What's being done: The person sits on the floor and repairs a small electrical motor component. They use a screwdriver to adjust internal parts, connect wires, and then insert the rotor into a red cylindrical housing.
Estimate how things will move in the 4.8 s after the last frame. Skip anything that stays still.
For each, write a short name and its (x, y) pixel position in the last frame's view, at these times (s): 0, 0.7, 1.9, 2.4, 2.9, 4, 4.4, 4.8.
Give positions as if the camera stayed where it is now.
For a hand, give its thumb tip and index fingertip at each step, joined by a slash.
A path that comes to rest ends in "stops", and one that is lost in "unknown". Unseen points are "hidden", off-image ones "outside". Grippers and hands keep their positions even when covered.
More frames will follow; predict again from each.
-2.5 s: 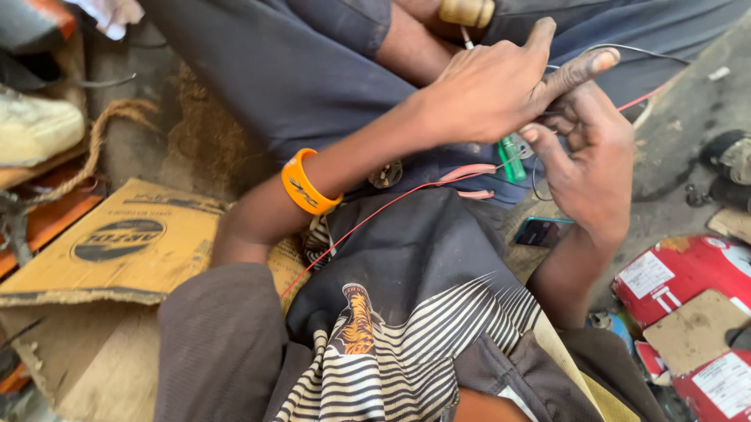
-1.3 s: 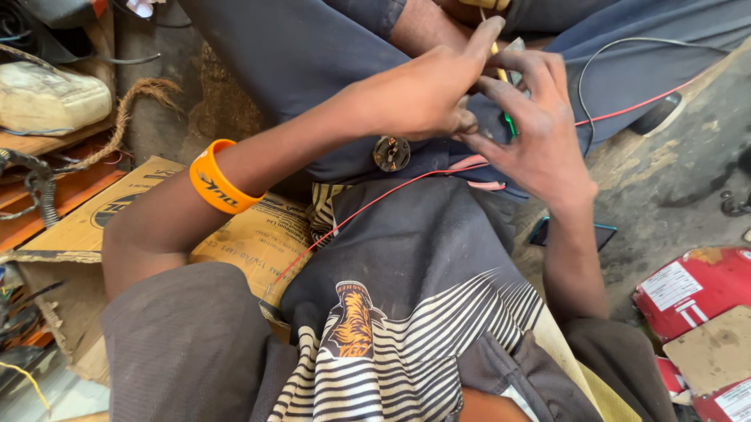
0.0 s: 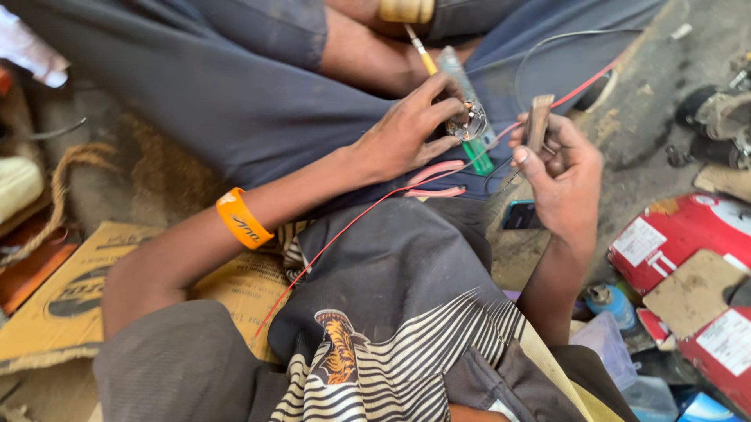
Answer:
round motor brush holder plate: (467, 121) (487, 112) (492, 107) (497, 108) (469, 108) (470, 104) (466, 101) (469, 98)
rusty metal spring clamp: (537, 124) (538, 127) (543, 129) (553, 142) (512, 119) (505, 122) (504, 121) (500, 132)
left hand: (456, 143)/(465, 108) (486, 132)/(497, 91) (481, 126)/(499, 92) (480, 128)/(499, 89) (473, 103)/(494, 85) (468, 99)/(487, 81) (467, 94)/(487, 76) (465, 94)/(491, 69)
right hand: (521, 149)/(528, 121) (501, 118)/(501, 115) (502, 120)/(505, 116) (517, 127)/(517, 125) (492, 118)/(489, 98) (487, 119)/(484, 99) (478, 104)/(480, 90) (477, 105)/(482, 96)

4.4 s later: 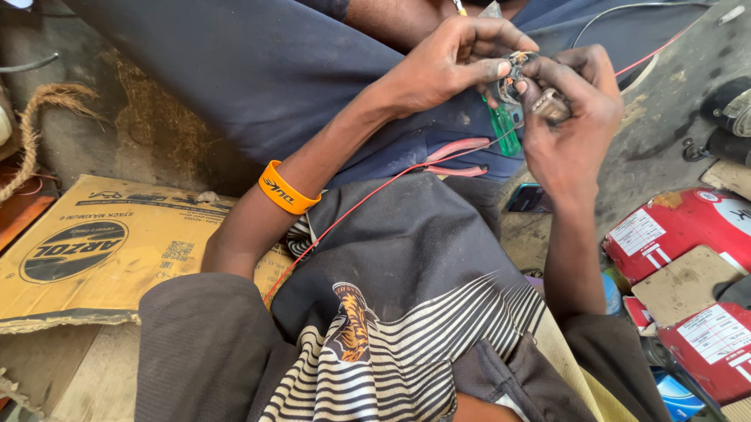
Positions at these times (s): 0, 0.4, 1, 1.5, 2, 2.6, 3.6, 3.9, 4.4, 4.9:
round motor brush holder plate: (515, 80) (518, 78) (536, 70) (525, 73) (516, 81) (514, 91) (539, 113) (543, 120) (549, 119) (561, 116)
rusty metal spring clamp: (549, 107) (541, 117) (551, 128) (556, 118) (576, 100) (597, 89) (610, 116) (617, 124) (618, 135) (630, 135)
left hand: (511, 72)/(534, 53) (508, 71)/(539, 46) (511, 90)/(546, 44) (513, 66)/(543, 37) (512, 61)/(533, 52) (509, 57)/(533, 72) (524, 102)/(529, 83) (525, 110)/(529, 92) (539, 114)/(550, 86) (540, 118)/(552, 90)
right hand: (523, 84)/(529, 68) (519, 85)/(528, 76) (528, 95)/(541, 78) (528, 80)/(537, 76) (531, 80)/(539, 69) (545, 75)/(545, 74) (574, 107)/(556, 91) (579, 118)/(563, 94) (580, 136)/(566, 97) (594, 132)/(576, 96)

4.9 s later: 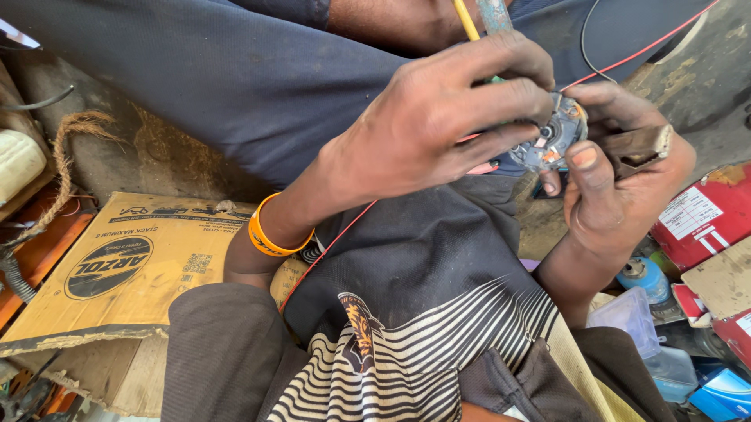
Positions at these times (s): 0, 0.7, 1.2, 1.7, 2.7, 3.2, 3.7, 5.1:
round motor brush holder plate: (548, 134) (548, 131) (544, 134) (529, 135) (515, 63) (515, 52) (508, 39) (536, 35)
rusty metal spring clamp: (634, 150) (634, 153) (622, 162) (607, 159) (572, 100) (548, 102) (557, 87) (586, 79)
left hand: (521, 138)/(530, 111) (521, 125)/(534, 105) (528, 137)/(524, 119) (513, 133)/(545, 77) (500, 65)/(497, 42) (508, 50)/(492, 40) (500, 42)/(494, 33) (519, 68)/(513, 42)
right hand: (585, 153)/(575, 99) (575, 145)/(578, 98) (563, 158)/(578, 101) (554, 159)/(570, 106) (515, 79)/(549, 43) (504, 74)/(541, 41) (499, 67)/(534, 37) (524, 83)/(585, 19)

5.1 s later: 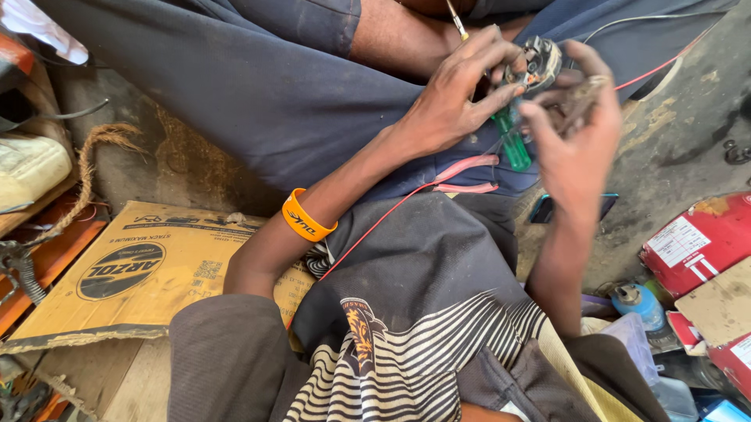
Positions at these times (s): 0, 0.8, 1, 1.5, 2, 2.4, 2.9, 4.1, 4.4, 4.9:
round motor brush holder plate: (534, 66) (526, 82) (529, 83) (532, 84) (536, 81) (540, 90) (544, 94) (545, 99) (545, 104) (542, 107)
rusty metal spring clamp: (577, 103) (556, 111) (538, 113) (538, 115) (538, 118) (537, 125) (537, 127) (536, 130) (537, 135) (540, 136)
left hand: (520, 92)/(515, 70) (512, 116)/(526, 87) (506, 120)/(523, 92) (510, 114)/(522, 96) (516, 112)/(527, 94) (510, 124)/(524, 105) (509, 123)/(522, 110) (518, 127)/(528, 109) (520, 130)/(529, 110) (515, 133)/(533, 106)
right hand: (525, 106)/(575, 54) (558, 139)/(579, 99) (552, 137)/(564, 102) (551, 138)/(562, 104) (543, 144)/(562, 115) (543, 149)/(560, 125) (535, 147)/(558, 126) (535, 151)/(558, 135) (531, 153)/(556, 137) (536, 160)/(561, 139)

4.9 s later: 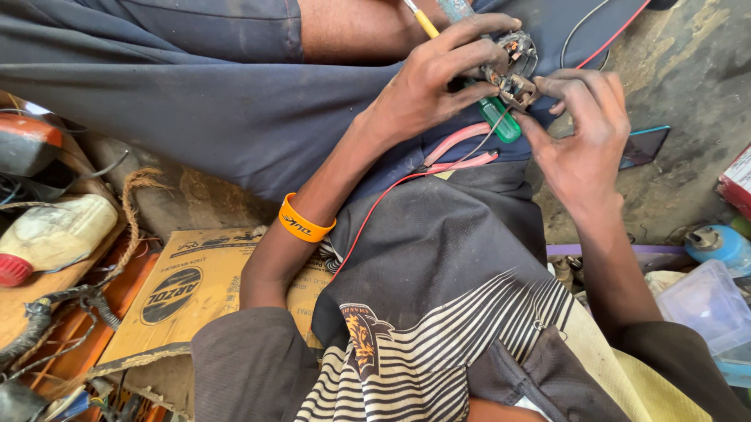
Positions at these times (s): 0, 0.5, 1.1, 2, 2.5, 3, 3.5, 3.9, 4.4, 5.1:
round motor brush holder plate: (513, 56) (505, 60) (518, 64) (497, 68) (482, 42) (484, 37) (481, 25) (477, 25) (474, 23) (475, 10)
rusty metal spring clamp: (518, 91) (516, 94) (516, 95) (514, 75) (512, 62) (517, 54) hidden hidden hidden hidden
thin black wire: (583, 20) (583, 20) (583, 20) (583, 20) outside outside outside outside outside outside
left hand: (492, 94)/(500, 59) (494, 85)/(513, 29) (505, 61)/(514, 42) (500, 78)/(507, 47) (478, 51)/(482, 19) (480, 49)/(479, 20) (474, 43)/(473, 15) (468, 43)/(463, 23) (464, 40)/(461, 19) (474, 22)/outside
right hand: (522, 118)/(541, 90) (529, 127)/(537, 86) (529, 119)/(537, 86) (520, 88)/(524, 77) (496, 61)/(504, 45) (493, 49)/(500, 35) (483, 42)/(490, 27) (481, 49)/(489, 33) (474, 39)/(485, 18) (494, 40)/(483, 17)

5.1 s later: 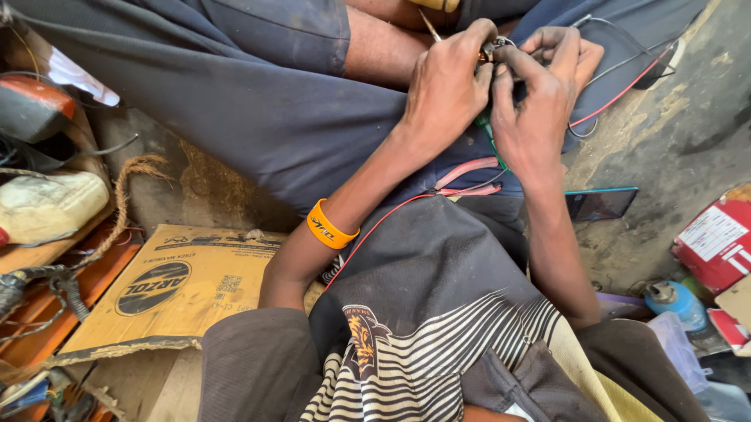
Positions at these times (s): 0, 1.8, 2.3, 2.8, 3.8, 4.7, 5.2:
round motor brush holder plate: (494, 52) (435, 72) (411, 59) (438, 46) (433, 52) (434, 44) (416, 31)
rusty metal spring clamp: hidden (449, 89) (431, 77) (458, 67) (455, 71) (456, 60) (441, 48)
thin black wire: (610, 25) (529, 80) (529, 80) (529, 80) (529, 80) hidden hidden
small red and silver screwdriver: hidden hidden hidden hidden (553, 227) (554, 230) (650, 190)
left hand: (490, 62)/(489, 39) (429, 63)/(441, 46) (406, 50)/(417, 34) (420, 35)/(438, 27) (423, 36)/(444, 30) (419, 29)/(444, 15) (399, 17)/(415, 5)
right hand: (507, 78)/(501, 57) (520, 33)/(526, 5) outside unknown

